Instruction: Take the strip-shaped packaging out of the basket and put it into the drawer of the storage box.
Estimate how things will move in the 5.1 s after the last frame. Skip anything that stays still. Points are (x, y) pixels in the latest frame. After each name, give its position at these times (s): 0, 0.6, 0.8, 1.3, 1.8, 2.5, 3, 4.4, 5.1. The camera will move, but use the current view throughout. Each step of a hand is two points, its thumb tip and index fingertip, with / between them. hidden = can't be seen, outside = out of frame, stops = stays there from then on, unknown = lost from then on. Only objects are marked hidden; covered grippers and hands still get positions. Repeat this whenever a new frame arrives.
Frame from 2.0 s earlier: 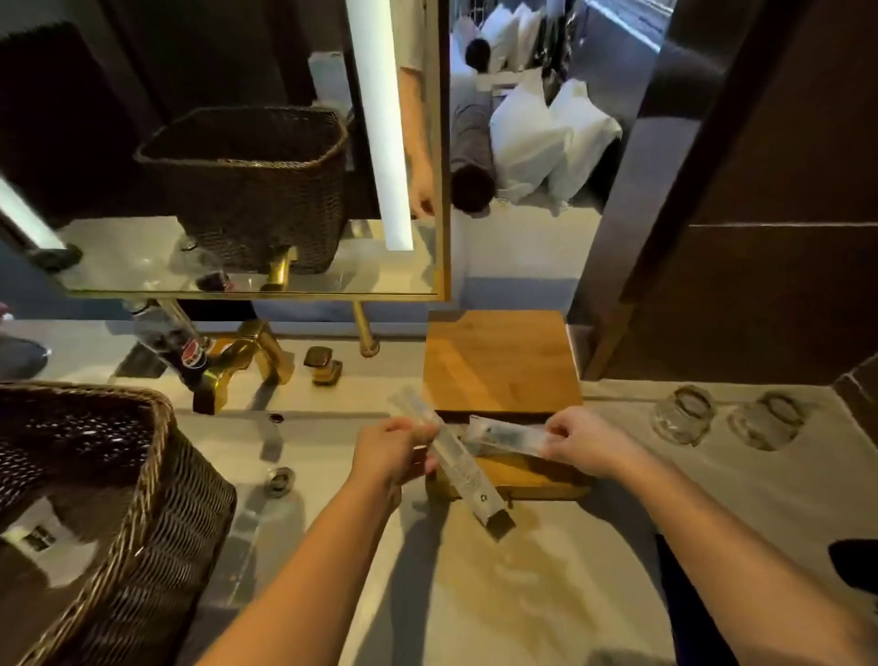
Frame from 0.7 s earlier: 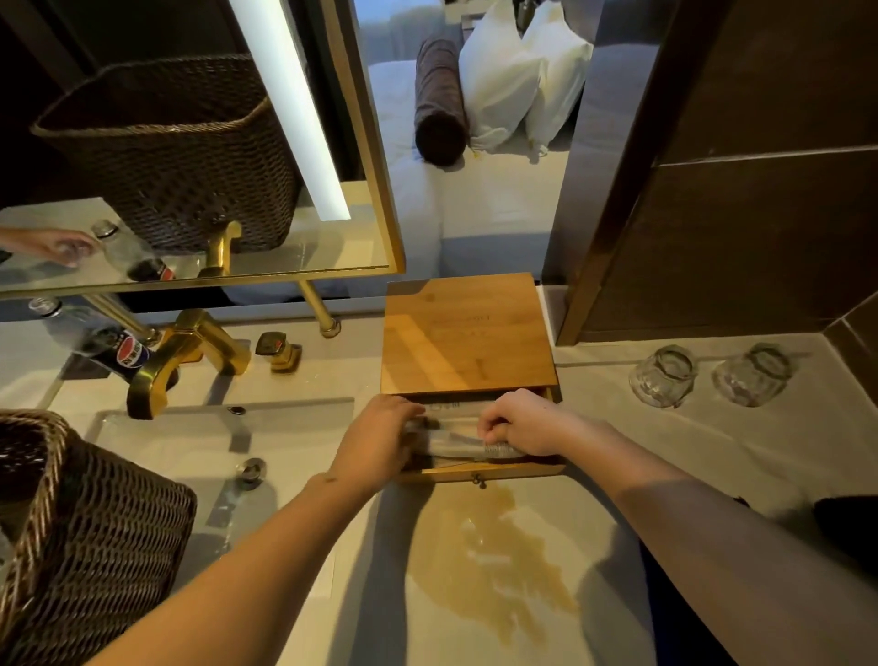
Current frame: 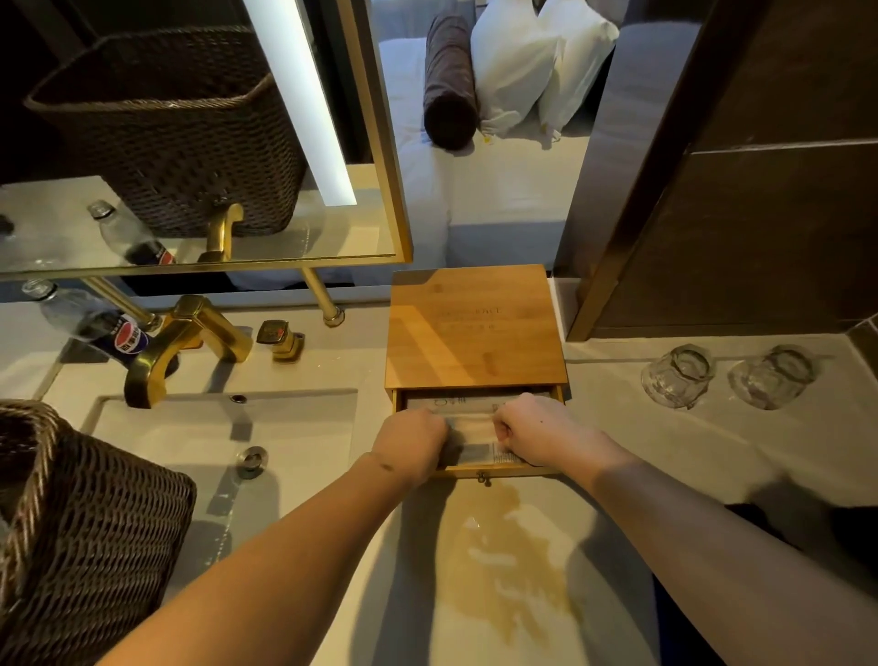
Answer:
white strip packet with black label: (3, 551) (3, 551) (3, 551) (3, 551) (3, 551) outside outside (468, 452) (461, 447)
left hand: (442, 448)/(443, 439) (266, 470)/(267, 441) outside outside outside outside outside (427, 447)/(411, 395) (427, 427)/(426, 393)
right hand: (500, 437)/(501, 442) (331, 433)/(336, 416) (72, 452)/(86, 449) outside (5, 563)/(35, 537) outside/(27, 524) outside (515, 464)/(518, 426) (484, 440)/(483, 438)

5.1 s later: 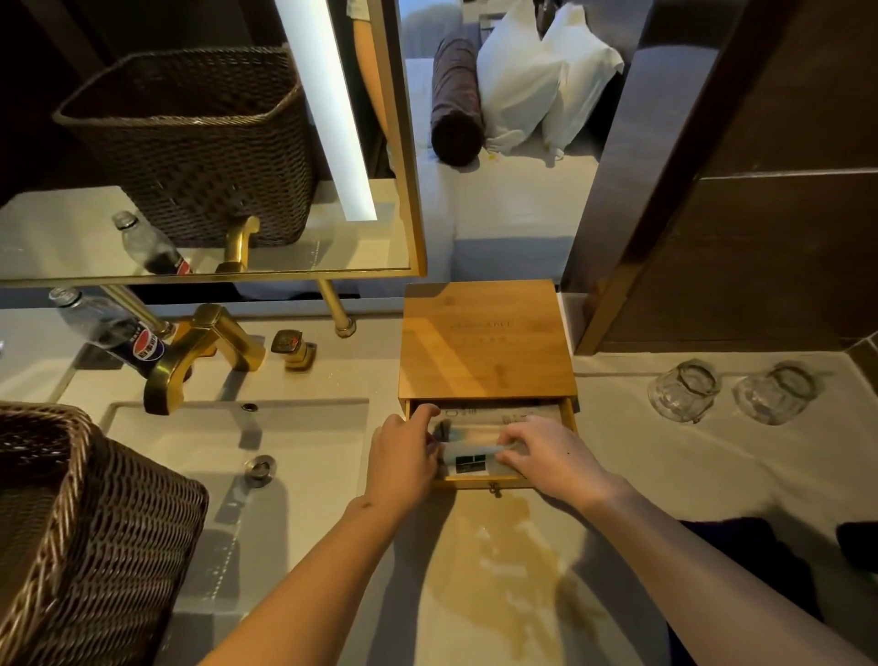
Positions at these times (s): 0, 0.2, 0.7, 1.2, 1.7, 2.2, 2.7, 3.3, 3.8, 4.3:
wooden storage box drawer: (491, 448) (491, 448) (491, 448) (496, 452) (491, 449) (491, 446) (490, 444) (490, 432) (491, 433) (489, 424)
left hand: (440, 437)/(439, 404) (441, 438)/(441, 413) (444, 400)/(426, 356) (443, 407)/(423, 363) (435, 429)/(415, 378) stops
right hand: (496, 451)/(495, 449) (500, 445)/(501, 448) (517, 476)/(514, 472) (494, 492)/(495, 486) (484, 495)/(486, 487) (485, 493)/(483, 495) (481, 488)/(479, 490) (482, 470)/(481, 470) (479, 471)/(476, 477) (481, 449)/(476, 457)

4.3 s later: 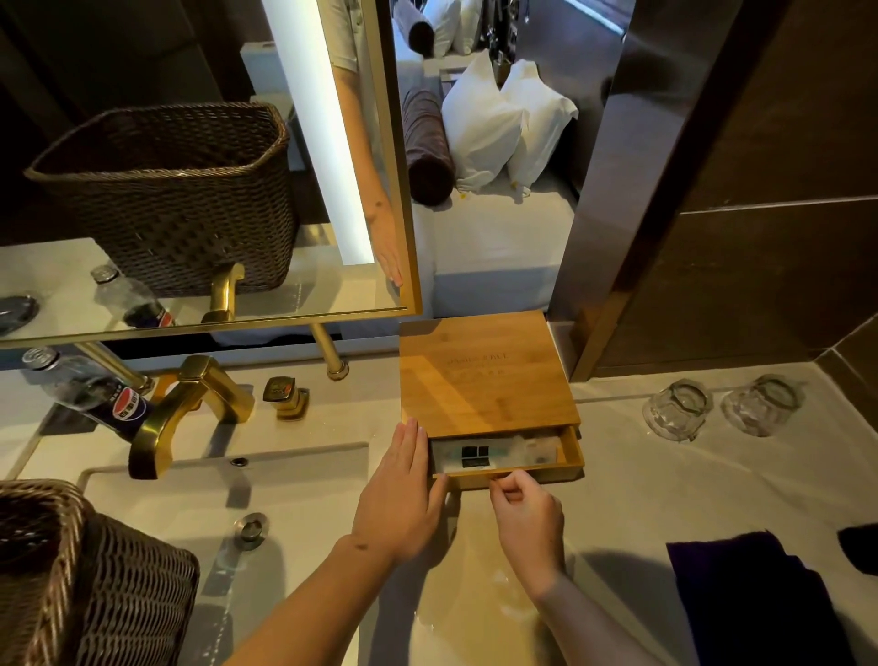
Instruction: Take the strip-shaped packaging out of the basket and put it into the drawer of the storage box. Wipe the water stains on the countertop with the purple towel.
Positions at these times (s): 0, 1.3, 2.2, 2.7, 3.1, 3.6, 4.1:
wooden storage box drawer: (497, 459) (493, 438) stops
purple towel: (752, 604) (752, 604) (752, 604) (776, 656) (769, 654) outside (578, 611)
left hand: (446, 466)/(419, 417) (447, 472)/(419, 419) (434, 559)/(410, 507) (404, 657)/(376, 604) stops
right hand: (492, 486)/(489, 495) (487, 444)/(486, 452) (578, 535)/(572, 500) (688, 620)/(725, 562) (703, 612)/(712, 564) (600, 650)/(604, 600) (529, 570)/(539, 529)

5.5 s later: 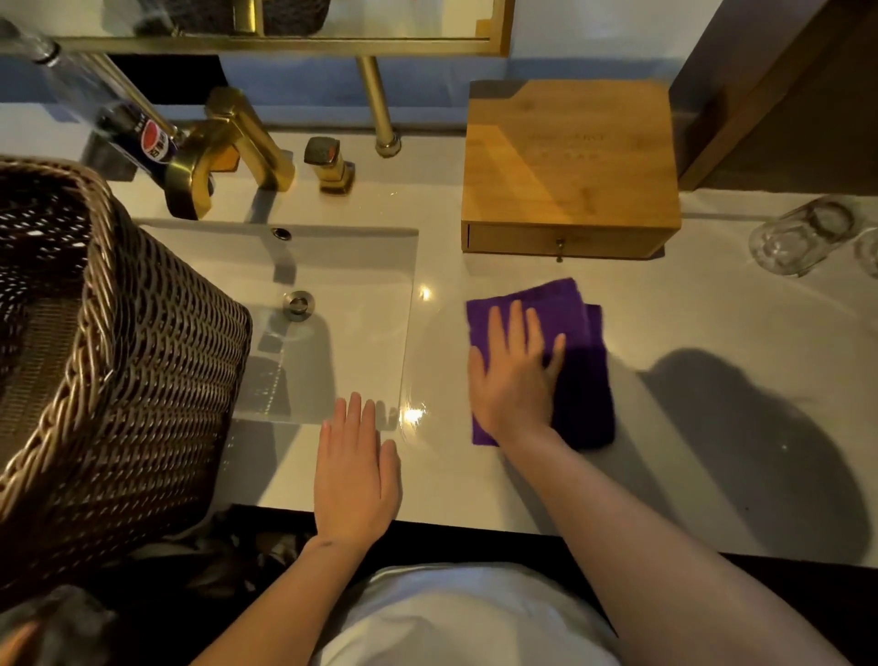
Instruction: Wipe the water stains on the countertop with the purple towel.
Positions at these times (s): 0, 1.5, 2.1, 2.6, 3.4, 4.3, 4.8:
purple towel: (540, 365) (491, 375) (744, 399) (564, 461) (489, 339) (548, 349) (504, 459)
left hand: (384, 441)/(368, 402) (371, 459)/(350, 418) (389, 469)/(369, 425) (384, 466)/(370, 423) (392, 470)/(369, 424) (395, 473)/(375, 426) (388, 470)/(368, 425)
right hand: (477, 349)/(499, 313) (437, 398)/(432, 357) (682, 358)/(723, 334) (500, 486)/(500, 430) (430, 328)/(452, 286) (490, 339)/(500, 297) (440, 443)/(460, 391)

